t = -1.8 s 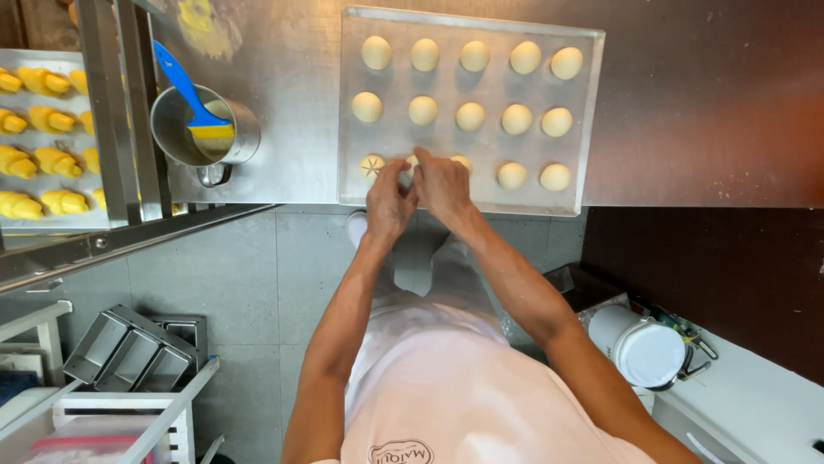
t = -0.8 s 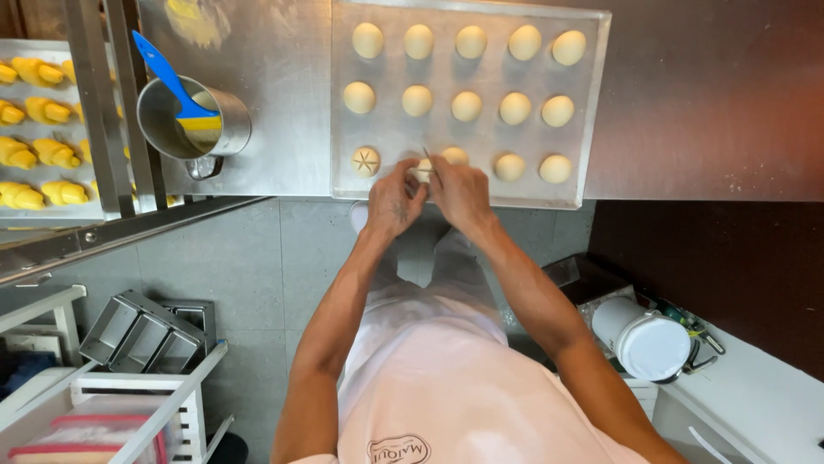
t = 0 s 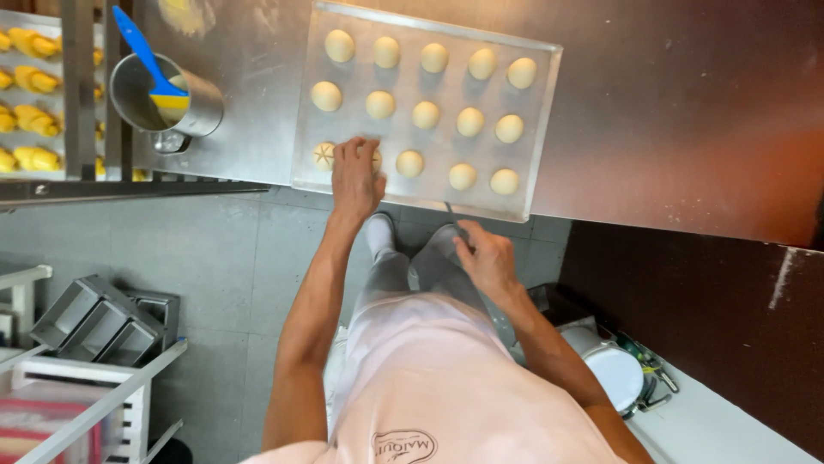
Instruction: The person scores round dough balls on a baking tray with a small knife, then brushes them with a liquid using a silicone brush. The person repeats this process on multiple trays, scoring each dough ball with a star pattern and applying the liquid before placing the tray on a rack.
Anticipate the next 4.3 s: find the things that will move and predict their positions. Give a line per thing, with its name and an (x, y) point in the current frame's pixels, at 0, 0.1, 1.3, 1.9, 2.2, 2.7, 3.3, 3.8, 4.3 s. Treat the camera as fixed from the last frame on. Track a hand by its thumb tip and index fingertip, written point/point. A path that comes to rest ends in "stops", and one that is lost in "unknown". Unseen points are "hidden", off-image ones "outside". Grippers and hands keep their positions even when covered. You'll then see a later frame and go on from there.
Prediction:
small knife: (453, 218) (445, 212) (442, 194) (488, 211) (498, 211) (503, 218) (509, 225) (521, 239) (545, 213)
round dough ball: (409, 162) (409, 162) (422, 173) (428, 174) (420, 159) (411, 162) stops
left hand: (381, 180)/(377, 148) (392, 184)/(389, 157) (423, 190)/(412, 163) (429, 195)/(431, 161) (429, 180)/(425, 149) (465, 190)/(452, 172) (476, 198)/(463, 174) (469, 194)/(462, 174) (471, 188)/(473, 155)
right hand: (455, 239)/(458, 224) (444, 228)/(446, 214) (443, 205)/(443, 197) (487, 233)/(494, 219) (498, 228)/(501, 216) (489, 213)/(489, 209) (511, 238)/(510, 228) (523, 247)/(522, 237) (547, 232)/(547, 219)

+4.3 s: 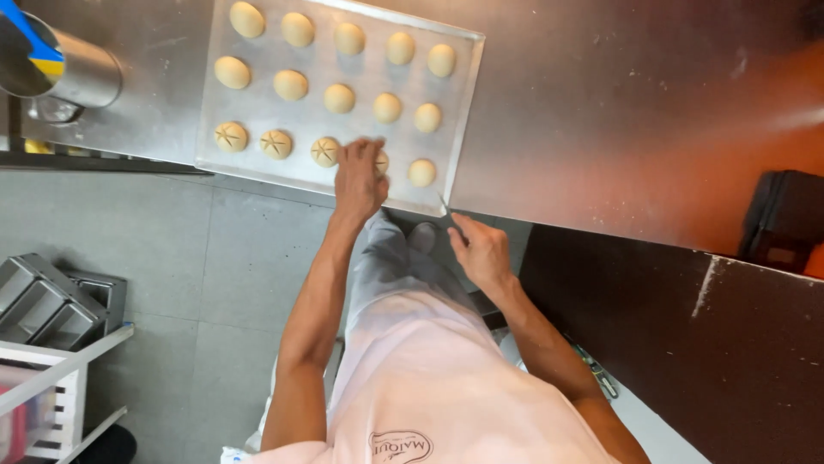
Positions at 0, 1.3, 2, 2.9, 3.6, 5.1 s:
small knife: (451, 214) (450, 207) (513, 218) (233, 124) (225, 128) (299, 136)
round dough ball: (421, 171) (436, 184) (440, 188) (418, 180) stops
round dough ball: (232, 72) (232, 72) (232, 72) (232, 72) (235, 80) (259, 102)
left hand: (385, 185)/(383, 150) (432, 202)/(423, 178) (435, 209)/(444, 175) (206, 97)/(188, 63) (217, 92)/(205, 65) (234, 115)/(241, 72)
right hand: (453, 233)/(452, 220) (449, 219)/(450, 207) (506, 241)/(514, 226) (229, 143)/(237, 126) (222, 131)/(227, 119) (286, 161)/(295, 146)

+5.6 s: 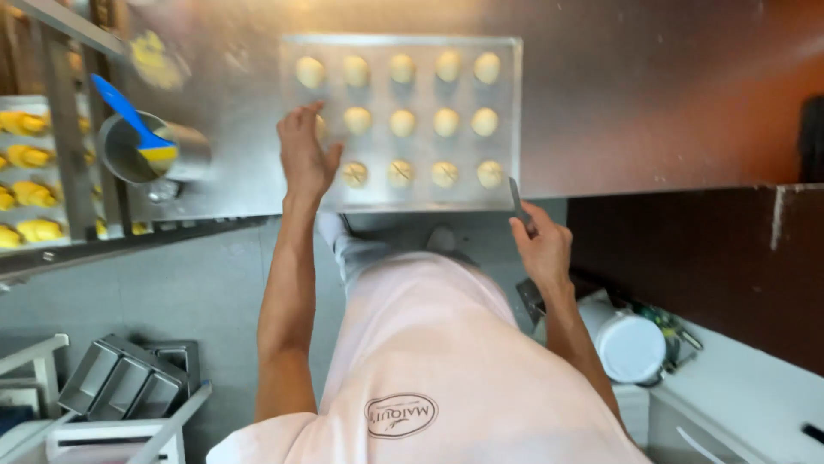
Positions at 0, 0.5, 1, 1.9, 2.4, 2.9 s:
small knife: (518, 202) (522, 209) (509, 202) (366, 158) (351, 115) (364, 135)
left hand: (342, 150)/(325, 106) (486, 198)/(477, 154) (485, 193)/(472, 152) (343, 149)/(335, 121) (351, 145)/(344, 127) (351, 146)/(346, 115)
right hand: (514, 222)/(520, 206) (523, 226)/(525, 212) (511, 217)/(511, 202) (367, 176)/(367, 150) (357, 150)/(355, 117) (364, 157)/(365, 132)

